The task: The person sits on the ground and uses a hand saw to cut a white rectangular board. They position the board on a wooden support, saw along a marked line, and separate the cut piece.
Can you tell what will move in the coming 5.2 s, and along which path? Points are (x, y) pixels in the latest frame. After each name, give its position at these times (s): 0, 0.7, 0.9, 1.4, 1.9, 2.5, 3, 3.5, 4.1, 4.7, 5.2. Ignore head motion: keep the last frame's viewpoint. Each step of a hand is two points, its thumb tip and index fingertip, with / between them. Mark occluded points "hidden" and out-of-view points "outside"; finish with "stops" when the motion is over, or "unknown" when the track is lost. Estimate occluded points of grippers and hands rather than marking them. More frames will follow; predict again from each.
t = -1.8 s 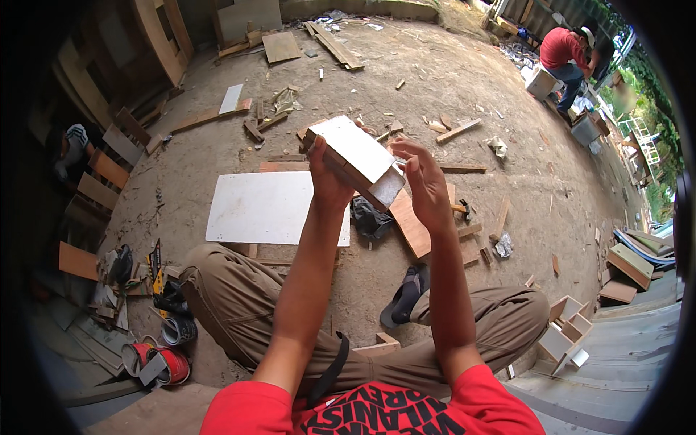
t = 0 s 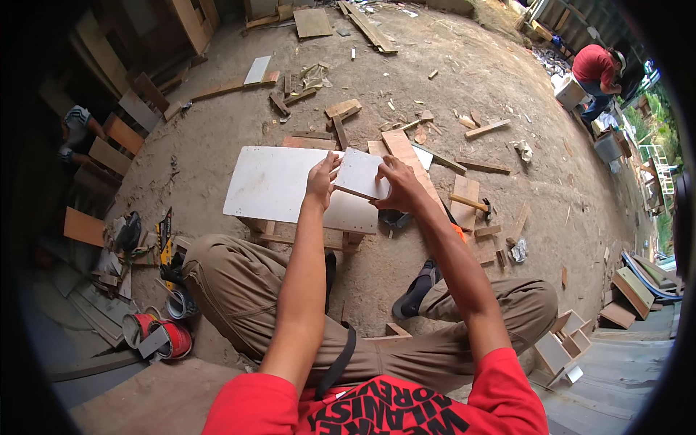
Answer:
small stack of white boards: (362, 175) (367, 179) (370, 181) (362, 185) (369, 187) (364, 183) (366, 179) (360, 178) stops
hand saw with orange handle: hidden hidden hidden (457, 236) (450, 230) (447, 212) (476, 180) (433, 127) (422, 128) (433, 164) (405, 169)
left hand: (329, 150)/(339, 156) (362, 168)/(358, 154) (363, 171)/(359, 160) (357, 172)/(356, 161) (356, 174)/(355, 162) (355, 172)/(353, 160) (358, 169)/(354, 156) (389, 140)/(398, 152) (424, 161)/(424, 161) (329, 165)/(319, 162) (334, 176)/(329, 174)
right hand: (376, 203)/(378, 175) (374, 205)/(372, 179) (374, 199)/(381, 168) (450, 210)/(454, 215) (453, 243)/(458, 247) (457, 231)/(467, 234) (498, 175)/(507, 176) (479, 179)/(467, 173) (404, 201)/(410, 179) (416, 177)/(420, 184) (394, 188)/(399, 190)

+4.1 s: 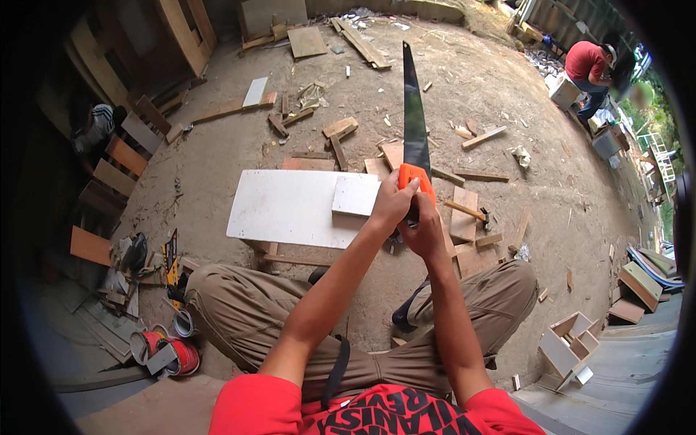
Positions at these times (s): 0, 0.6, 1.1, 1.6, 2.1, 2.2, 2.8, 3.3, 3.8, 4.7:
small stack of white boards: (357, 195) (359, 196) (359, 198) (358, 198) (357, 198) (356, 198) (354, 197) (362, 199) (365, 214) (387, 208)
hand saw with orange handle: (414, 147) (430, 180) (403, 186) (401, 184) (403, 185) (403, 185) (404, 187) (401, 185) (398, 188) (395, 187)
left hand: (418, 178)/(420, 178) (329, 185)/(320, 182) (335, 195)/(330, 194) (334, 197)/(331, 196) (333, 197)/(329, 196) (333, 197)/(329, 196) (332, 197)/(326, 178) (379, 205)/(366, 178) (373, 234)/(368, 186) (392, 227)/(380, 185)
right hand: (402, 218)/(406, 196) (414, 194)/(418, 200) (393, 205)/(399, 207) (387, 204)/(396, 204) (381, 202)/(394, 202) (381, 203)/(394, 203) (380, 203)/(392, 204) (383, 204)/(392, 204) (384, 215)/(393, 212) (392, 208)/(398, 210)

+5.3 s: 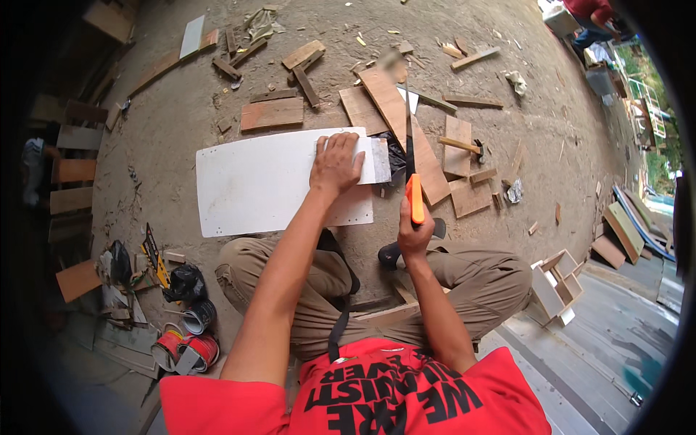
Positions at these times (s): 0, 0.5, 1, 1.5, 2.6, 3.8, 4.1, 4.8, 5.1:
hand saw with orange handle: (411, 161) (388, 200) (385, 195) (386, 190) (384, 205) (388, 222) (384, 182) (389, 195) (390, 215)
left hand: (370, 157)/(365, 138) (363, 149)/(356, 139) (365, 149)/(358, 139) (367, 150)/(359, 139) (365, 148)/(356, 137) (360, 143)/(351, 134) stops
right hand: (409, 197)/(409, 206) (382, 240)/(385, 251) (385, 254)/(389, 264) (385, 250)/(390, 261) (387, 266)/(394, 277) (393, 278)/(400, 287) (387, 244)/(393, 253) (398, 251)/(404, 259) (399, 278)/(404, 283)

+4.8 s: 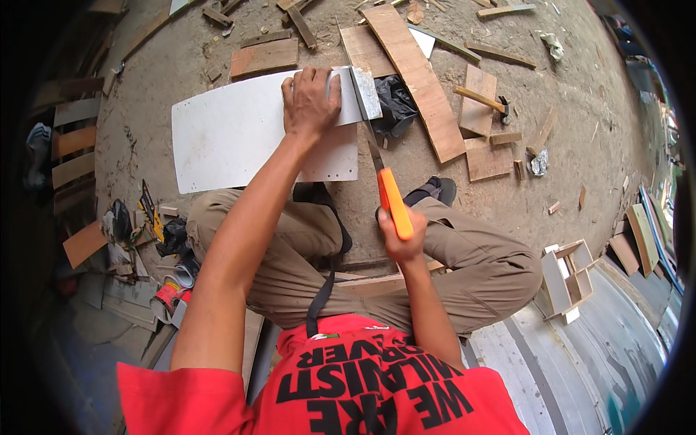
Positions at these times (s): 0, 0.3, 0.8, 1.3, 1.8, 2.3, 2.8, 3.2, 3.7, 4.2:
small stack of white boards: (345, 97) (345, 101) (345, 99) (343, 102) (342, 102) (342, 100) (340, 99) (312, 100) (320, 99) (334, 102)
hand saw with orange handle: (372, 145) (376, 168) (375, 171) (376, 178) (375, 178) (376, 186) (435, 63) (397, 50) (381, 60) (392, 72)
left hand: (336, 79)/(327, 69) (336, 82)/(328, 73) (335, 81)/(326, 73) (331, 80)/(324, 73) (331, 80)/(325, 72) (331, 80)/(325, 73) (330, 81)/(326, 72) (274, 95)/(262, 85) (290, 109)/(282, 107) (304, 108)/(296, 105)
right hand: (381, 214)/(388, 223) (381, 245)/(388, 251) (382, 248)/(388, 253) (383, 251)/(389, 256) (383, 249)/(388, 253) (383, 258)/(388, 262) (402, 102)/(403, 115) (379, 99)/(384, 100) (356, 102)/(368, 95) (371, 109)/(384, 102)

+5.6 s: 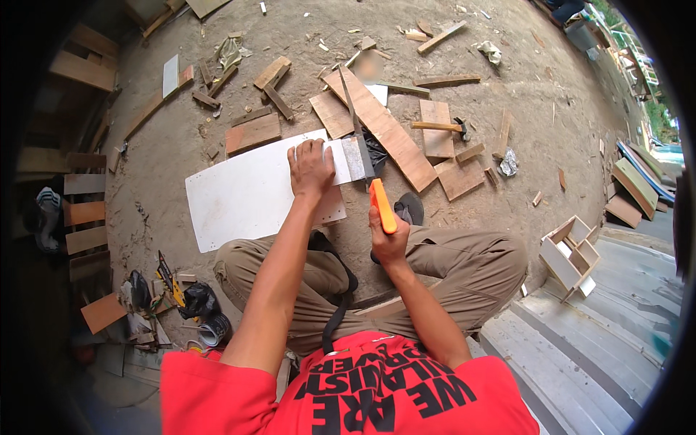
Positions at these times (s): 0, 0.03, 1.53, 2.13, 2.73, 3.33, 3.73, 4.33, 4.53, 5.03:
hand saw with orange handle: (365, 159) (364, 160) (361, 203) (352, 165) (357, 189) (363, 204) (344, 146) (346, 150) (352, 170) (345, 138)
right hand: (370, 210)/(373, 223) (368, 212)/(371, 226) (373, 259)/(379, 269) (360, 224)/(369, 237) (365, 243)/(373, 255) (373, 261)/(383, 271) (357, 197)/(366, 211) (360, 206)/(368, 219) (365, 229)/(374, 241) (355, 191)/(362, 203)

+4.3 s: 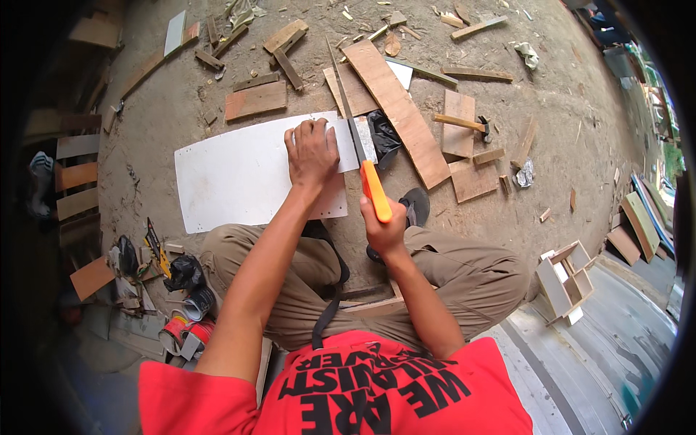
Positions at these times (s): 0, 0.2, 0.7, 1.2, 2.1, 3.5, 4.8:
hand saw with orange handle: (357, 139) (360, 163) (357, 126) (370, 202) (360, 104) (383, 138) (366, 153)
left hand: (331, 132)/(323, 122) (329, 130)/(322, 121) (333, 129)/(326, 119) (332, 130)/(325, 120) (331, 128)/(326, 119) (303, 167)/(299, 153) (326, 139)/(309, 122)
right hand: (364, 206)/(371, 222) (366, 232)/(374, 245) (361, 189)/(367, 203) (376, 266)/(384, 276) (364, 162)/(364, 175) (376, 155)/(382, 161) (366, 207)/(375, 230)

